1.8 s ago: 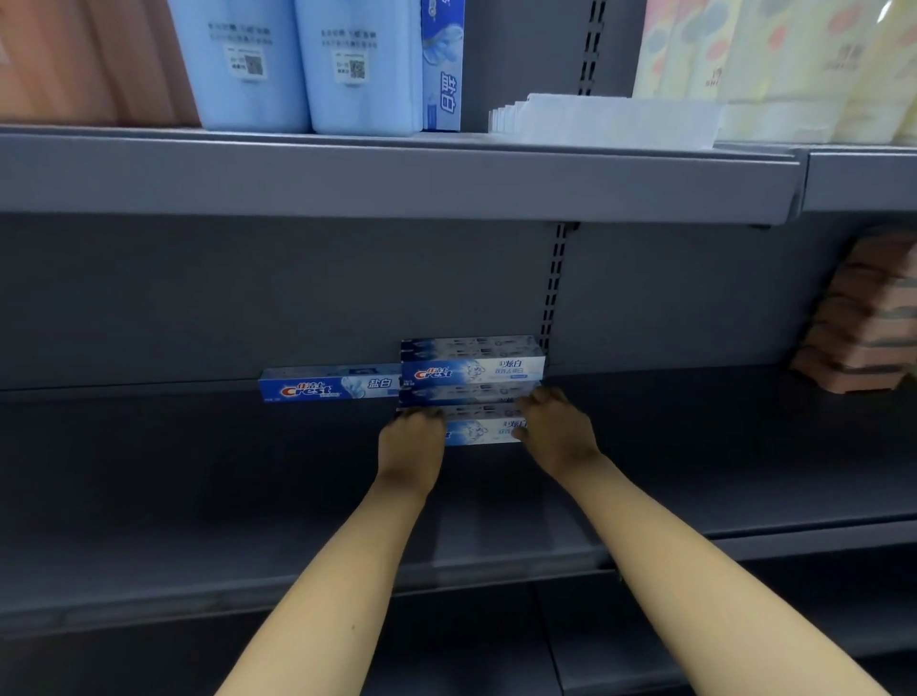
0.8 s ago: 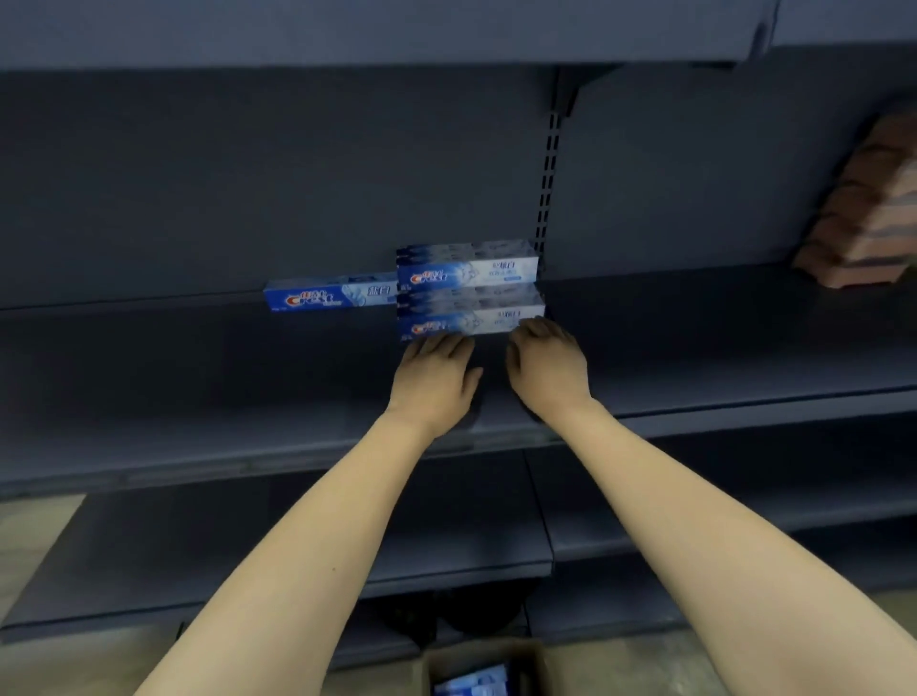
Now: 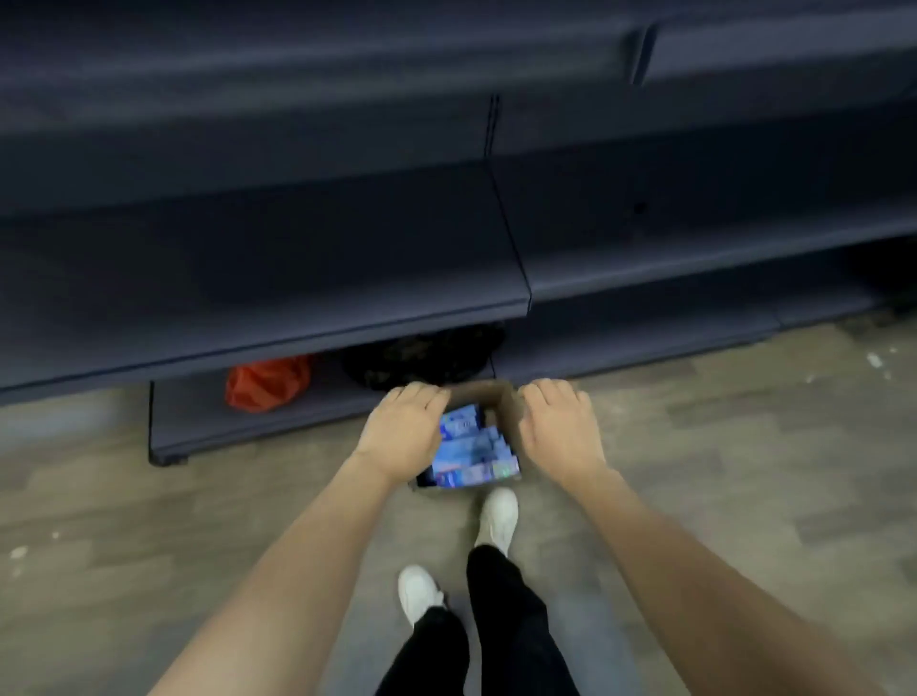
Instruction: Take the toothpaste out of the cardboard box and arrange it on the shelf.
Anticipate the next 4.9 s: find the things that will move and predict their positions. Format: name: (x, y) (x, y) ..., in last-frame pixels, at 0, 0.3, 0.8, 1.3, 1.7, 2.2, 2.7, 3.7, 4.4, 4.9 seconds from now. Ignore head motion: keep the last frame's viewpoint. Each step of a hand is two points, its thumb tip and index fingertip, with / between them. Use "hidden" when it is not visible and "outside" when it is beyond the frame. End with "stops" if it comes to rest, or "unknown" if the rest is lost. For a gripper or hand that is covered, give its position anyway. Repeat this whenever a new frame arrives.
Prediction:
blue Crest toothpaste box: (461, 446) (461, 446) (461, 446) (457, 439) (453, 440) (441, 415) (379, 370) outside outside outside
blue and white toothpaste box: (476, 472) (476, 472) (476, 472) (470, 475) (474, 469) (478, 454) (454, 422) outside outside outside
left hand: (429, 440)/(436, 413) (438, 435)/(442, 409) (441, 450)/(441, 438) (458, 458)/(450, 433) (450, 447)/(448, 429) (430, 422)/(437, 394) (393, 382)/(379, 345) outside outside outside
right hand: (530, 419)/(526, 414) (501, 445)/(500, 427) (468, 472)/(466, 447) (469, 479)/(471, 450) (472, 471)/(468, 444) (466, 461)/(458, 438) (437, 447)/(439, 402) (431, 49)/(485, 15) outside outside

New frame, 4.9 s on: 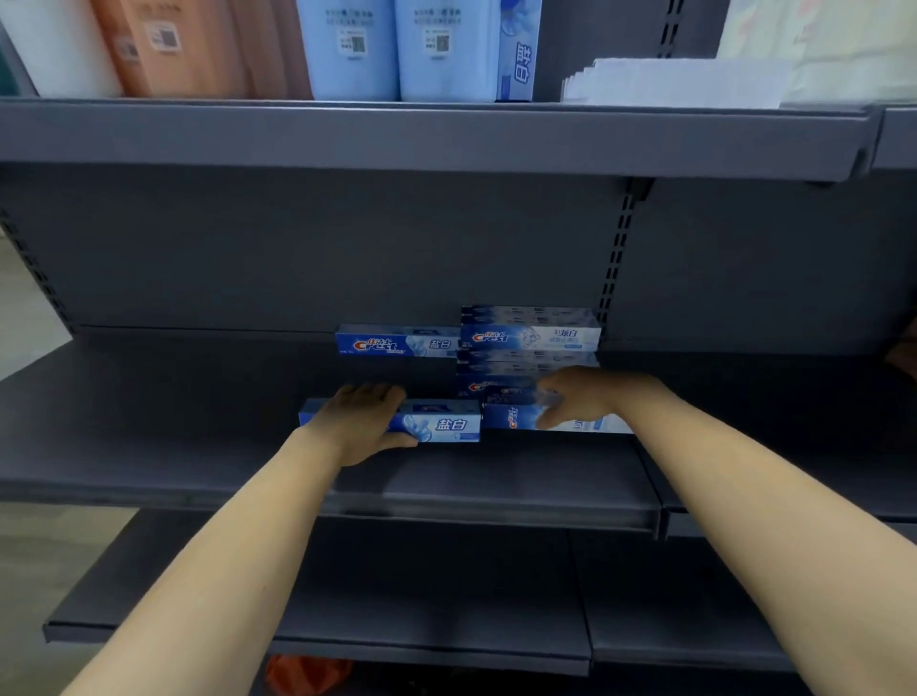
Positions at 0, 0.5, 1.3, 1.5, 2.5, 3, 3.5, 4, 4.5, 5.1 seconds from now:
blue Crest toothpaste box: (390, 422) (370, 409) (358, 402) (358, 402) (358, 402) (358, 402) (358, 402) (358, 402) (365, 406) (376, 371)
blue and white toothpaste box: (559, 415) (537, 414) (531, 419) (521, 427) (525, 398) (523, 358) (527, 348) (531, 349) stops
left hand: (421, 431)/(405, 392) (396, 419)/(387, 386) (474, 413)/(472, 377) (482, 432)/(480, 406) (485, 391)/(487, 357) (463, 354)/(476, 330) (488, 358)/(489, 315) (432, 352)/(420, 315) (337, 398)/(348, 376) (351, 383)/(361, 356)
right hand: (534, 420)/(534, 396) (511, 421)/(517, 408) (501, 437)/(503, 395) (519, 418)/(519, 394) (561, 401)/(562, 368) (551, 357)/(552, 321) (554, 348)/(553, 315) (509, 345)/(499, 312) (394, 403)/(386, 363) (414, 371)/(406, 354)

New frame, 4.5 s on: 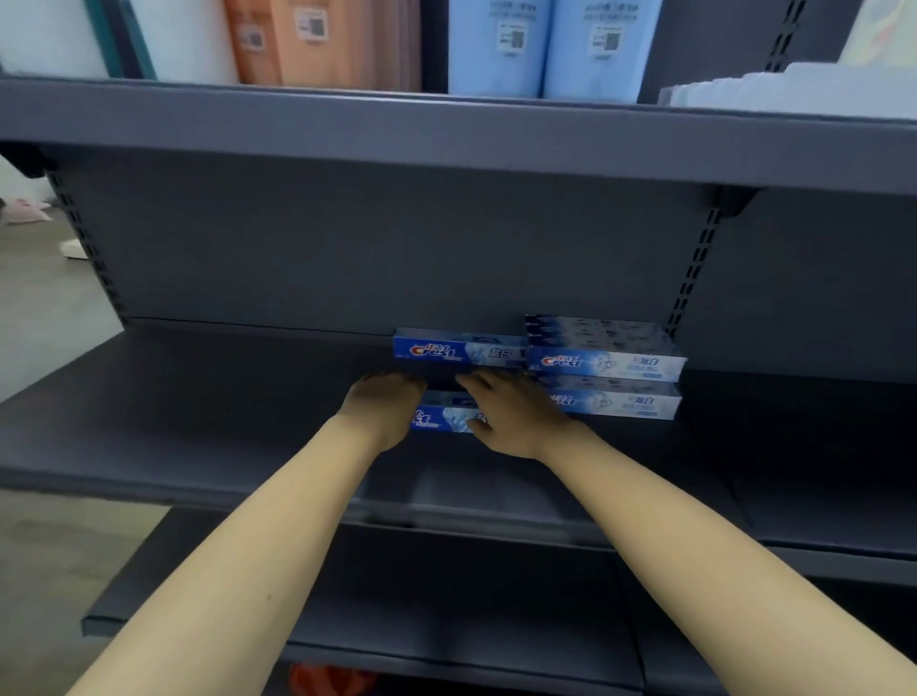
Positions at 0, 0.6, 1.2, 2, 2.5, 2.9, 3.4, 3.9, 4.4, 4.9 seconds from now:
blue Crest toothpaste box: (437, 413) (442, 378) (454, 364) stops
left hand: (410, 405)/(418, 382) (417, 388)/(426, 360) (430, 376)/(434, 336) (433, 379)/(422, 343) (501, 558)/(491, 534) outside outside outside outside outside
right hand: (468, 412)/(458, 370) (483, 379)/(471, 361) (493, 419)/(488, 393) (485, 407)/(489, 378) (532, 567)/(544, 534) outside outside outside outside outside

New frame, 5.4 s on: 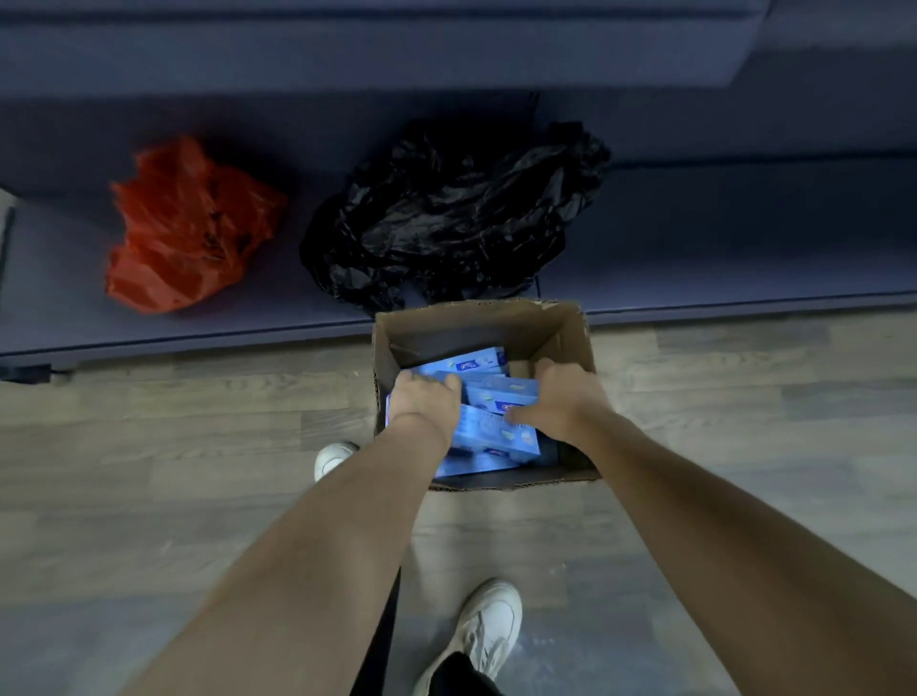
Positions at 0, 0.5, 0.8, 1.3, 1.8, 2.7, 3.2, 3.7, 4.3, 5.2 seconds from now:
blue Crest toothpaste box: (466, 428) (378, 342) hidden hidden hidden hidden hidden hidden hidden hidden
blue Crest toothpaste box: (494, 392) (578, 245) hidden hidden hidden hidden hidden hidden hidden hidden
left hand: (430, 416)/(441, 374) (228, 259)/(318, 136) unknown
right hand: (505, 411)/(534, 383) (630, 315)/(738, 327) unknown

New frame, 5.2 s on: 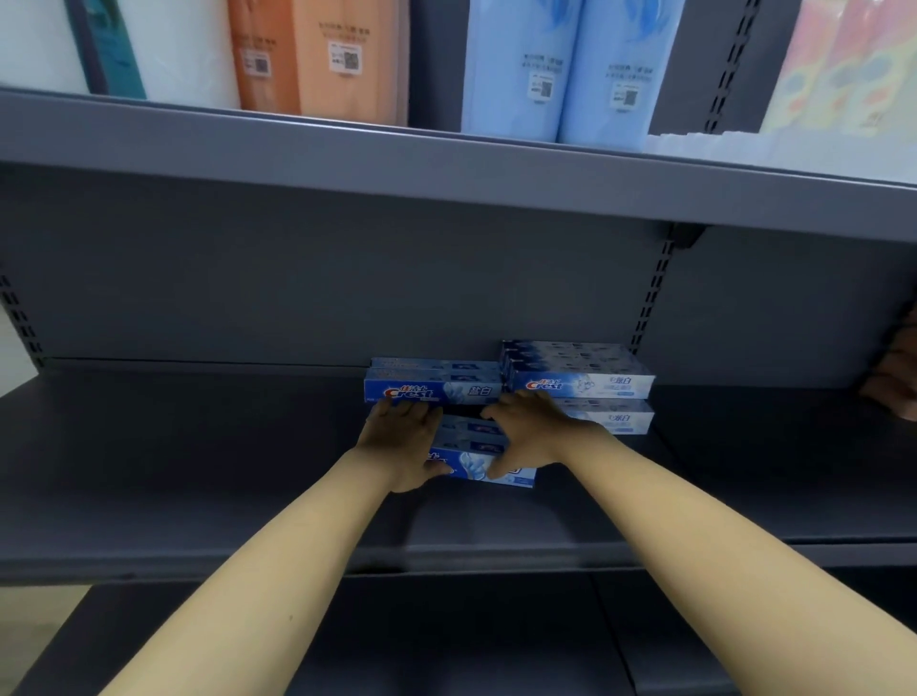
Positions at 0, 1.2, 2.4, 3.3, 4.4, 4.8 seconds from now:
blue Crest toothpaste box: (456, 462) (429, 418) (427, 409) stops
blue Crest toothpaste box: (461, 432) (433, 393) stops
left hand: (454, 458)/(440, 398) (434, 421)/(427, 374) (584, 621)/(578, 576) outside outside outside
right hand: (483, 471)/(479, 409) (465, 423)/(465, 386) (590, 599)/(579, 563) outside outside outside

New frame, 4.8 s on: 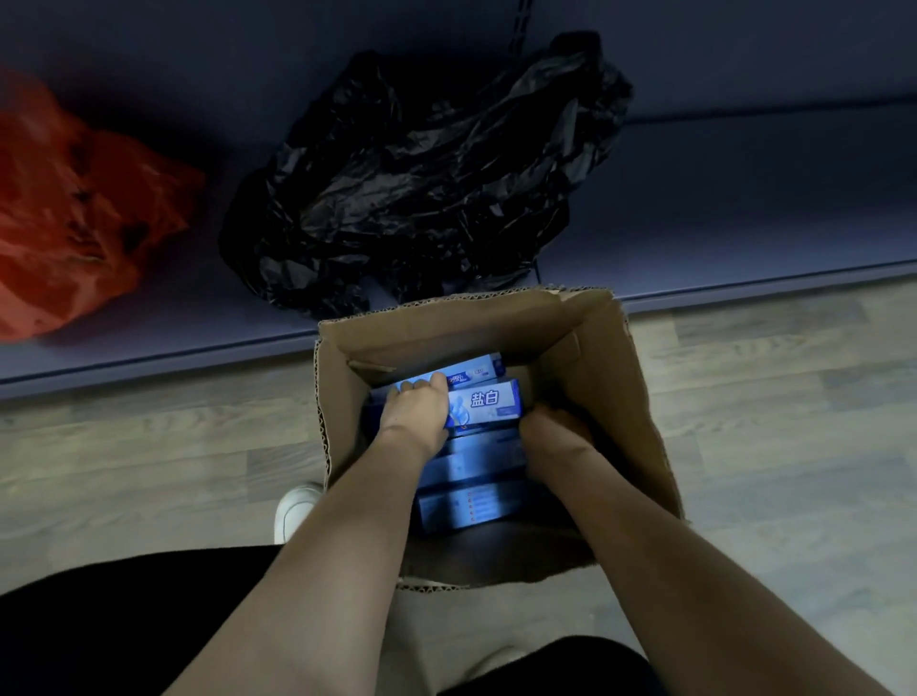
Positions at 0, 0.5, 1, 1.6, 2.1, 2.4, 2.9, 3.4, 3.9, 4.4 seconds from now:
blue Crest toothpaste box: (446, 409) (488, 400) hidden hidden hidden hidden hidden hidden hidden hidden
blue Crest toothpaste box: (484, 458) (550, 477) hidden hidden hidden hidden hidden hidden hidden hidden
left hand: (440, 421)/(434, 388) (506, 449)/(464, 354) unknown
right hand: (529, 450)/(532, 415) (671, 485)/(633, 428) unknown

